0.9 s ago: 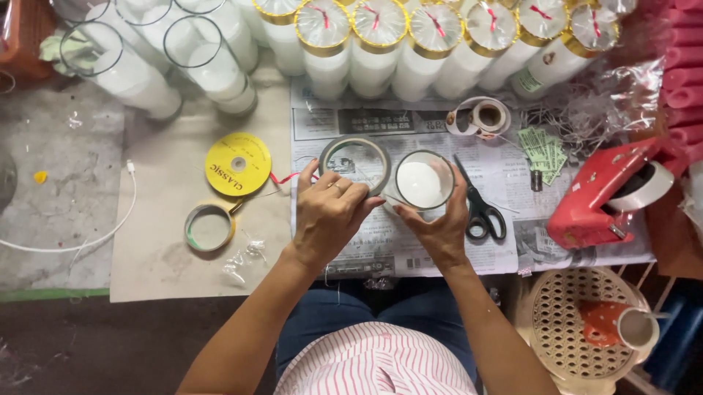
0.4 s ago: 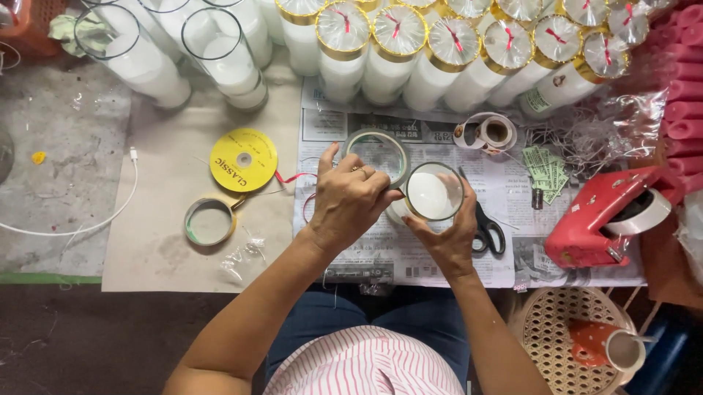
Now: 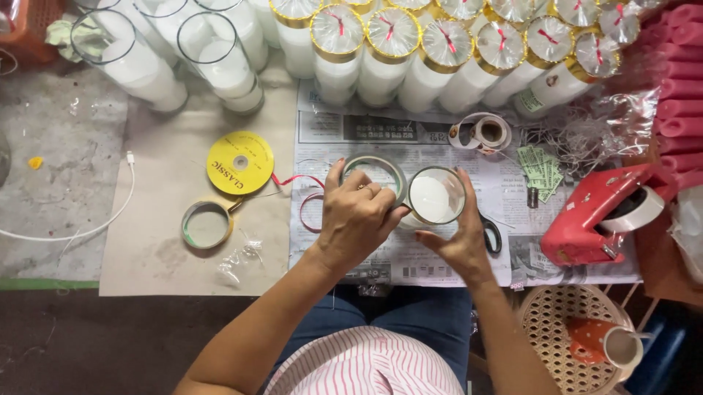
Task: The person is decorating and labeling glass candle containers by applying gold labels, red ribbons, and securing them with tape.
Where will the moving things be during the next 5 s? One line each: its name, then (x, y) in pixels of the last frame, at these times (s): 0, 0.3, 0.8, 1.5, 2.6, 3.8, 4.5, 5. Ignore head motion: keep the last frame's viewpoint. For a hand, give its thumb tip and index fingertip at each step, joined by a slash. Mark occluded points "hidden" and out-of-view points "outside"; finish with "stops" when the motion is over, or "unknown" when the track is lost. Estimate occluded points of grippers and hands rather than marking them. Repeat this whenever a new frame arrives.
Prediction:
roll of thin gold tape: (372, 183) (372, 181) (392, 136) (379, 191) (386, 128) (371, 182) (370, 136) (404, 147)
left hand: (410, 207)/(385, 207) (409, 206)/(384, 205) (405, 173)/(388, 162) (415, 214)/(394, 214) (399, 164)/(385, 156) (403, 207)/(385, 205) (385, 173)/(367, 164) (413, 180)/(402, 169)
right hand: (410, 232)/(460, 173) (397, 208)/(464, 183) (400, 212)/(462, 181) (439, 238)/(444, 173) (403, 220)/(459, 184) (393, 232)/(463, 192) (398, 222)/(458, 187) (410, 234)/(456, 175)

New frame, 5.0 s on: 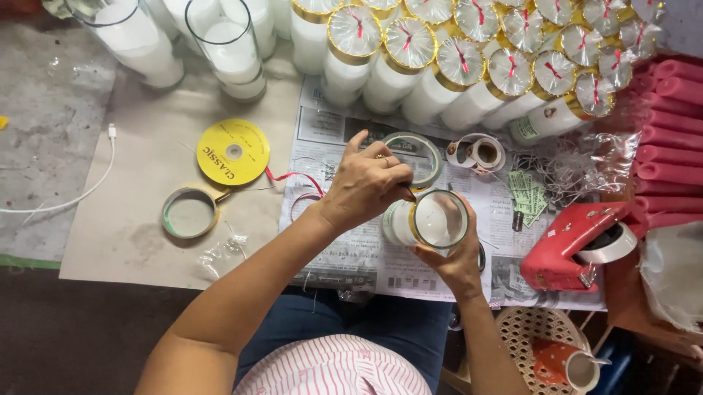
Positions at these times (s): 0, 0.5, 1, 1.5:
roll of thin gold tape: (410, 160) (379, 189) (372, 203) (370, 194)
left hand: (414, 194)/(405, 182) (409, 222)/(390, 219) (405, 229)/(386, 229) (384, 233)/(364, 225)
right hand: (406, 248)/(456, 194) (431, 249)/(442, 188) (399, 245)/(457, 199) (402, 240)/(452, 195)

